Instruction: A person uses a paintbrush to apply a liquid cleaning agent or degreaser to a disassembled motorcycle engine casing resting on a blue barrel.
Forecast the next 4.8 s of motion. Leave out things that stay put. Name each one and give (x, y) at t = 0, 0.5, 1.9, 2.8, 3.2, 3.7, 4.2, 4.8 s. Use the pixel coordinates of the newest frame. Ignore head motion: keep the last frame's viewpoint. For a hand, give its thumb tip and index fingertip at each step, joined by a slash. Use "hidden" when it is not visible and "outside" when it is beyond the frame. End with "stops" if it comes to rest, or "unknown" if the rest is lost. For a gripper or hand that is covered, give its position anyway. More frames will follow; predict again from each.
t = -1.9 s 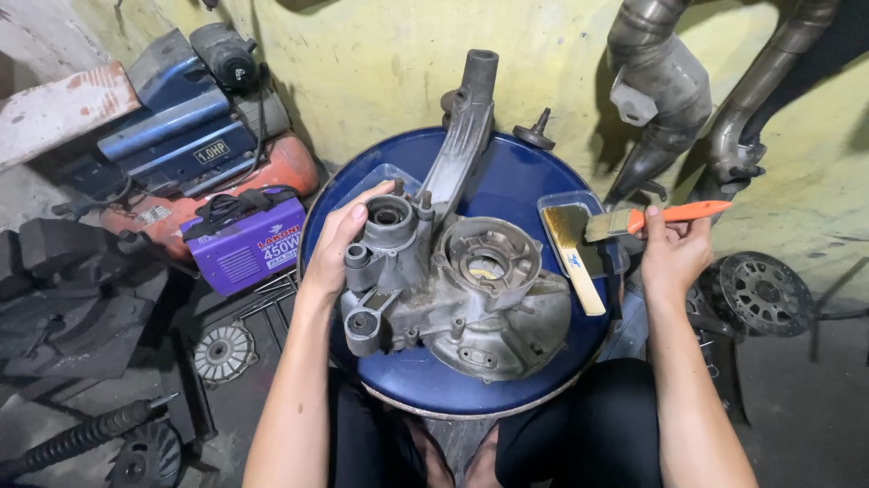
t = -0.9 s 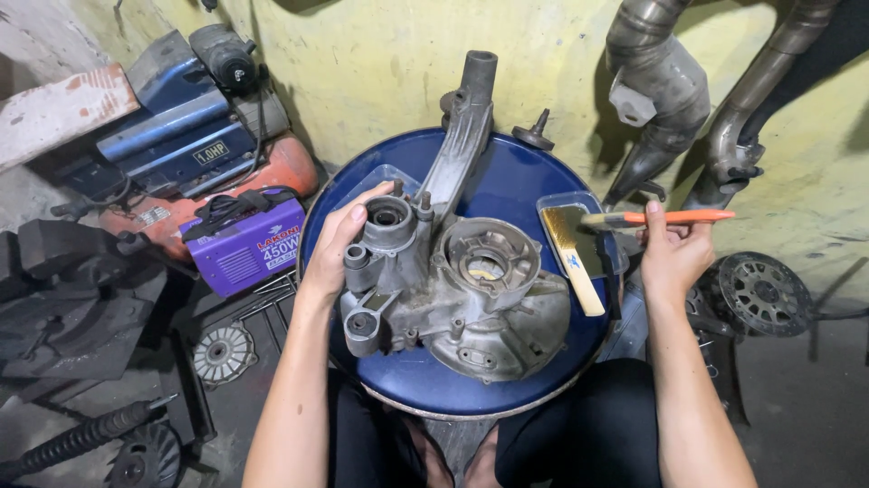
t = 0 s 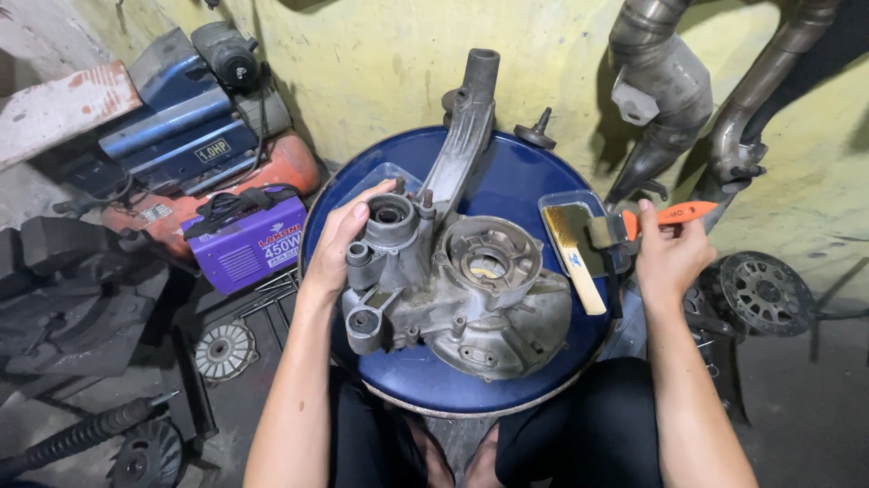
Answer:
orange-handled paintbrush: (650, 221) (647, 216) (518, 231) (494, 242) (479, 189) (471, 197) (476, 244) (476, 242)
right hand: (648, 201)/(656, 226) (650, 203)/(655, 226) (520, 222)/(529, 218) (492, 234)/(502, 233) (474, 184)/(488, 177) (463, 191)/(474, 190) (463, 233)/(474, 233) (470, 232)/(482, 232)

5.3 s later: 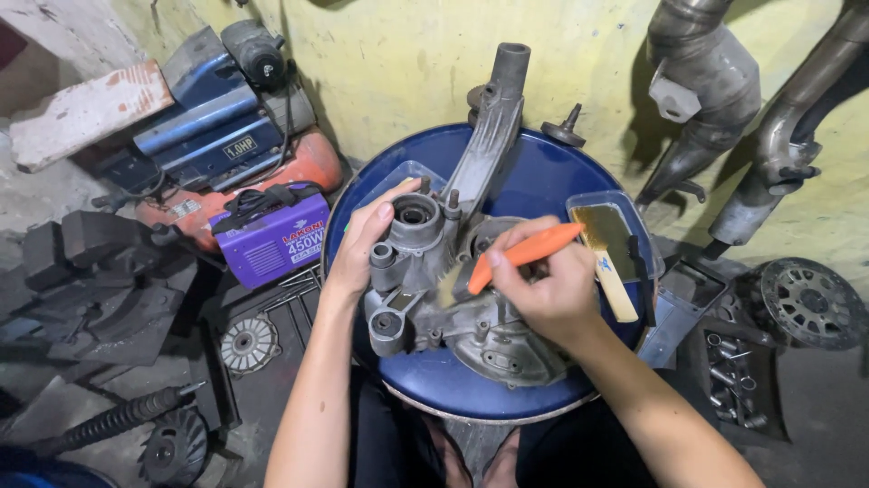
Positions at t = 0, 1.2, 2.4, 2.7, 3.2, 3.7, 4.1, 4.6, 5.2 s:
orange-handled paintbrush: (505, 259) (462, 334) (487, 322) (525, 262) (481, 331) (478, 343) (470, 329) (504, 310) (514, 299)
right hand: (492, 247)/(510, 249) (439, 329)/(460, 320) (471, 324)/(479, 322) (509, 252)/(531, 250) (463, 330)/(476, 325) (462, 345)/(471, 335) (452, 335)/(462, 327) (487, 307)/(498, 307) (503, 296)/(511, 303)

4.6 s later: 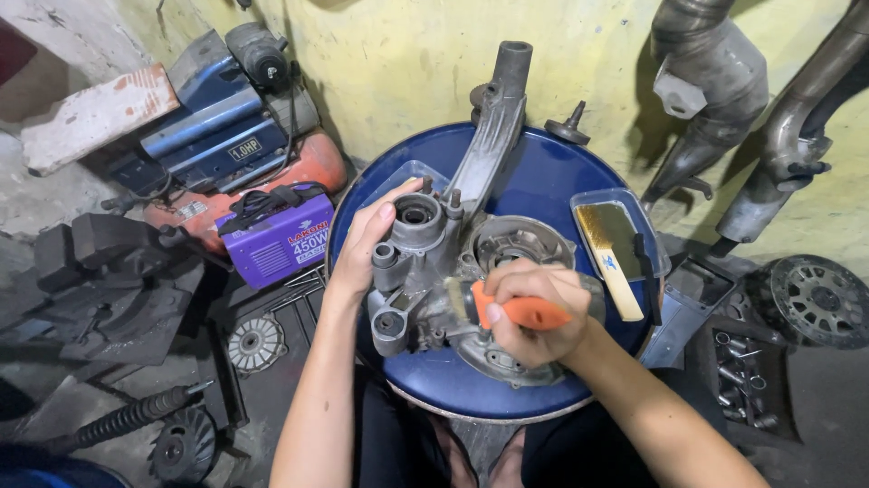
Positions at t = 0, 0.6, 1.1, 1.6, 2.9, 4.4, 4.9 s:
orange-handled paintbrush: (504, 309) (514, 298) (521, 267) (508, 268) (545, 386) (482, 401) (529, 397)
right hand: (487, 306)/(497, 306) (503, 295)/(511, 303) (511, 249)/(517, 258) (492, 258)/(502, 262) (551, 386)/(541, 372) (479, 401)/(479, 401) (520, 399)/(525, 399)

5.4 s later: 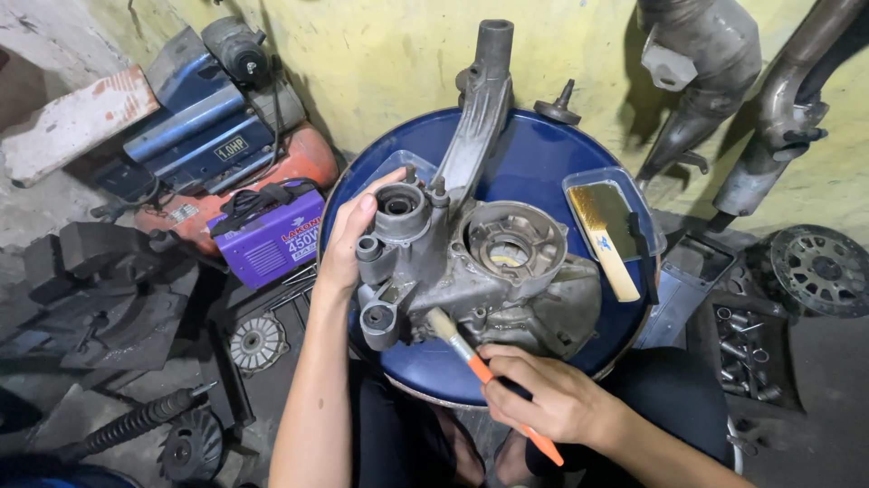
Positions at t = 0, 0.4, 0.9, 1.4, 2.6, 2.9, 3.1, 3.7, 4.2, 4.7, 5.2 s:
orange-handled paintbrush: (493, 384) (537, 368) (540, 381) (484, 382) (465, 380) (497, 356) (489, 369) (486, 353) (458, 387) (525, 366) (487, 388)
right hand: (485, 387)/(493, 386) (540, 370)/(525, 357) (528, 378)/(529, 372) (477, 390)/(477, 378) (460, 384)/(457, 374) (490, 344)/(511, 385) (487, 359)/(496, 398) (476, 355)/(476, 346) (447, 391)/(453, 384) (519, 360)/(510, 354) (477, 392)/(487, 391)

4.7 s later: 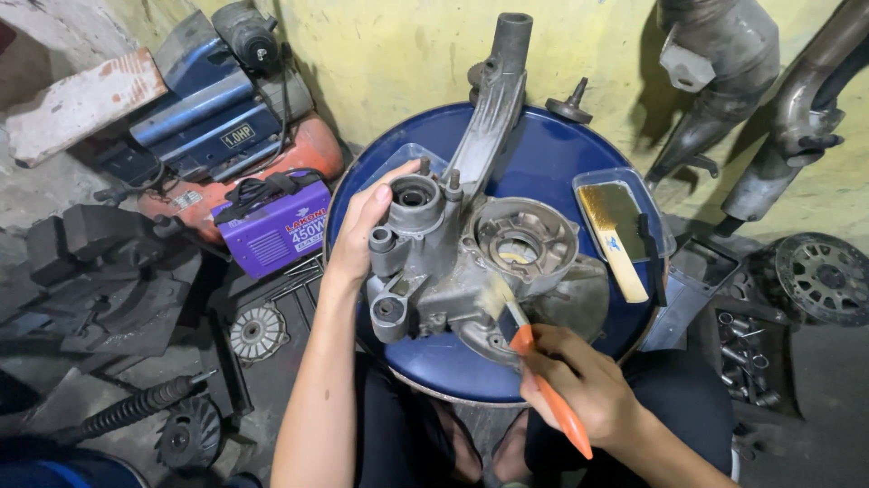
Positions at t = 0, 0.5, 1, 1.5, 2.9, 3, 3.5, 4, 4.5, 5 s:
orange-handled paintbrush: (536, 365) (499, 386) (546, 370) (519, 383) (529, 351) (512, 354) (572, 322) (536, 319) (564, 325) (554, 356)
right hand: (530, 358)/(522, 353) (488, 389)/(499, 388) (534, 372)/(527, 352) (520, 382)/(511, 383) (520, 364)/(516, 352) (506, 366)/(494, 356) (559, 339)/(561, 335) (529, 328)/(521, 318) (552, 327)/(550, 313) (540, 356)/(545, 349)

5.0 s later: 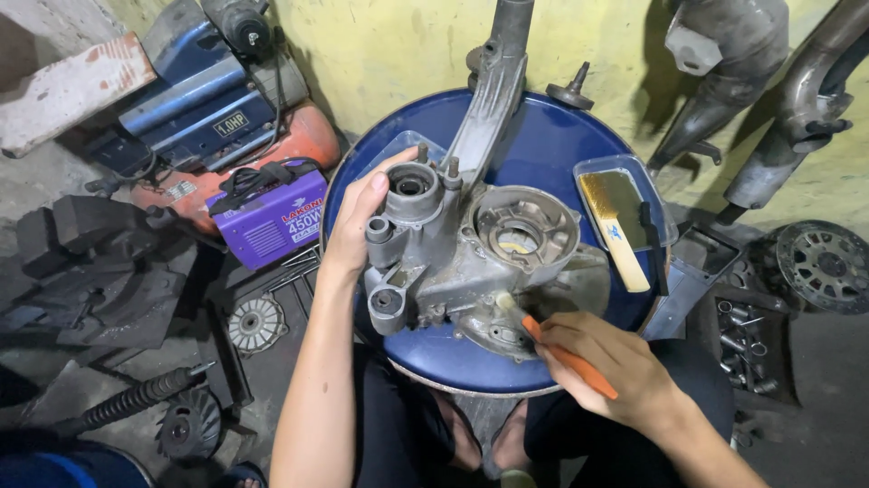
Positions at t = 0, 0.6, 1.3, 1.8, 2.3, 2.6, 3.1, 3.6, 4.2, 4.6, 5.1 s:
orange-handled paintbrush: (554, 347) (534, 233) (548, 172) (537, 229) (545, 227) (538, 261) (529, 261) (515, 274) (530, 265) (531, 226) (532, 267)
left hand: (387, 174)/(418, 151) (384, 178)/(418, 148) (386, 176)/(420, 147) (385, 177)/(419, 147) (383, 176)/(417, 147) (360, 162)/(414, 144) (360, 152)/(405, 130) (376, 158)/(417, 159) stops
right hand: (540, 348)/(545, 340) (512, 228)/(522, 228) (541, 159)/(540, 158) (534, 209)/(539, 215) (534, 206)/(552, 213) (527, 244)/(540, 246) (506, 250)/(527, 251) (485, 261)/(508, 264) (510, 245)/(524, 267) (505, 206)/(513, 221) (506, 264)/(505, 261)

